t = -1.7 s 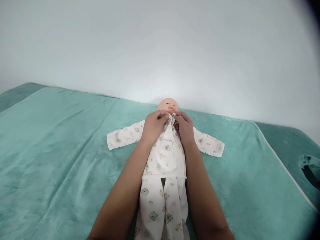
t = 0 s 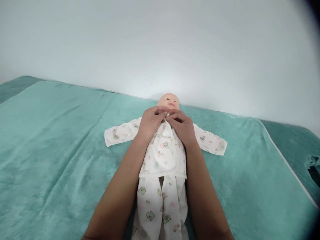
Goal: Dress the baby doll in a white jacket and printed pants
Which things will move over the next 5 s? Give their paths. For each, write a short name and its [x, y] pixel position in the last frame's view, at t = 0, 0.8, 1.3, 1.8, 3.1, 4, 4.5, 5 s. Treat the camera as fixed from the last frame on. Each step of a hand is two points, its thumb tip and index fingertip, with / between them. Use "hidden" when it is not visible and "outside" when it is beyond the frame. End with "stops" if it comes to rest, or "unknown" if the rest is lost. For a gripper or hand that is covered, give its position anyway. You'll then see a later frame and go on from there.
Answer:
left hand: [169, 113]/[169, 111] [165, 121]/[167, 122] [166, 128]/[168, 124] [172, 128]/[171, 128] [173, 125]/[171, 124] [166, 124]/[168, 123] [159, 142]/[164, 141] [167, 148]/[167, 146]
right hand: [169, 117]/[169, 120] [166, 128]/[171, 128] [170, 127]/[172, 132] [178, 127]/[176, 128] [170, 130]/[174, 125] [173, 126]/[170, 126] [164, 150]/[167, 143] [175, 147]/[174, 151]

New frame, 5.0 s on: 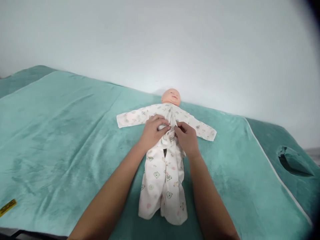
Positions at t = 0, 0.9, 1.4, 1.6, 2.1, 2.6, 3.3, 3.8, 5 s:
left hand: [170, 127]/[169, 126] [174, 127]/[171, 131] [173, 126]/[170, 131] [173, 127]/[170, 132] [175, 126]/[171, 132] [172, 130]/[169, 133] [170, 130]/[171, 133] [171, 130]/[169, 134] [172, 127]/[173, 129]

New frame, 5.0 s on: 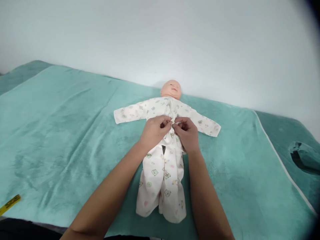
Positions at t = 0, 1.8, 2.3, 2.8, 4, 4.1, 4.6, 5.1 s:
white baby jacket: [169, 118] [169, 126] stops
printed baby pants: [162, 181] [162, 181] [163, 182] [160, 192] [160, 214] [162, 238] outside hidden
right hand: [173, 125]/[175, 122] [211, 142]/[211, 140] [190, 152]/[185, 149] [181, 154]/[181, 143] [177, 211]/[177, 209] [178, 215]/[177, 217] [169, 234]/[162, 237] [181, 159]/[184, 144]

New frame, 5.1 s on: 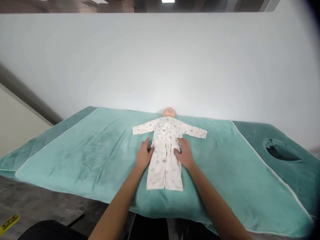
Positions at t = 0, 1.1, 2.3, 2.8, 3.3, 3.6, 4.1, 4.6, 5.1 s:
crumpled white garment with teal print: hidden hidden outside [93, 227] [154, 191] [210, 149] [204, 146] stops
left hand: [152, 147]/[149, 138] [148, 149]/[153, 148] unknown
right hand: [177, 148]/[178, 139] [184, 150]/[181, 149] [184, 151]/[182, 152] [186, 155]/[183, 155] [155, 205]/[166, 168] [210, 157]/[227, 142] [208, 147]/[215, 138] [168, 118]/[169, 121] [171, 116]/[171, 120]

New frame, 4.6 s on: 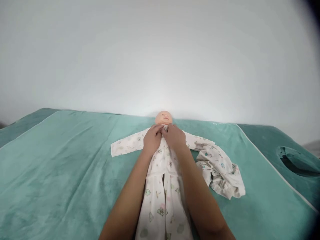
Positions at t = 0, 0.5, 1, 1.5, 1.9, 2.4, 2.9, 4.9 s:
white baby jacket: [164, 151] [165, 152] [164, 151] [166, 151] [166, 150] [167, 149] [166, 147] [152, 147]
left hand: [159, 132]/[165, 127] [161, 132]/[168, 127] [161, 142]/[169, 138] [162, 141]/[170, 137] [161, 141]/[169, 138] [162, 141]/[170, 138] [161, 155]/[168, 152] [148, 145]/[152, 137]
right hand: [164, 130]/[166, 132] [169, 125]/[169, 131] [166, 144]/[168, 147] [172, 141]/[170, 145] [173, 139]/[172, 144] [174, 139]/[174, 142] [165, 159]/[170, 160] [183, 151]/[179, 145]

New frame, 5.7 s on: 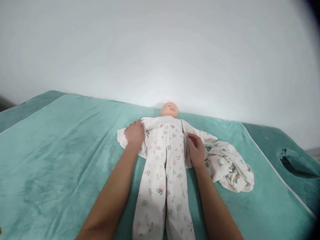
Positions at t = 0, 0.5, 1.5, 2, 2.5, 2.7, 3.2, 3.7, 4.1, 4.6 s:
baby doll: [169, 114] [168, 115] [178, 115] [176, 114] [174, 114] [175, 113] [167, 115] [154, 109] [167, 117] [171, 120]
white baby jacket: [143, 138] [142, 141] [151, 142] [144, 140] [194, 143] [194, 144] [193, 147] [184, 144] [189, 149] [187, 151]
left hand: [140, 125]/[141, 122] [141, 125]/[141, 125] [141, 130]/[142, 122] [137, 133]/[134, 126] [184, 133]/[185, 126] [185, 134]/[186, 124] [185, 132]/[185, 128] [173, 121]/[173, 117] [188, 135]/[185, 128] [160, 131]/[159, 127]
right hand: [188, 140]/[186, 135] [145, 126]/[142, 126] [153, 122]/[152, 121] unknown

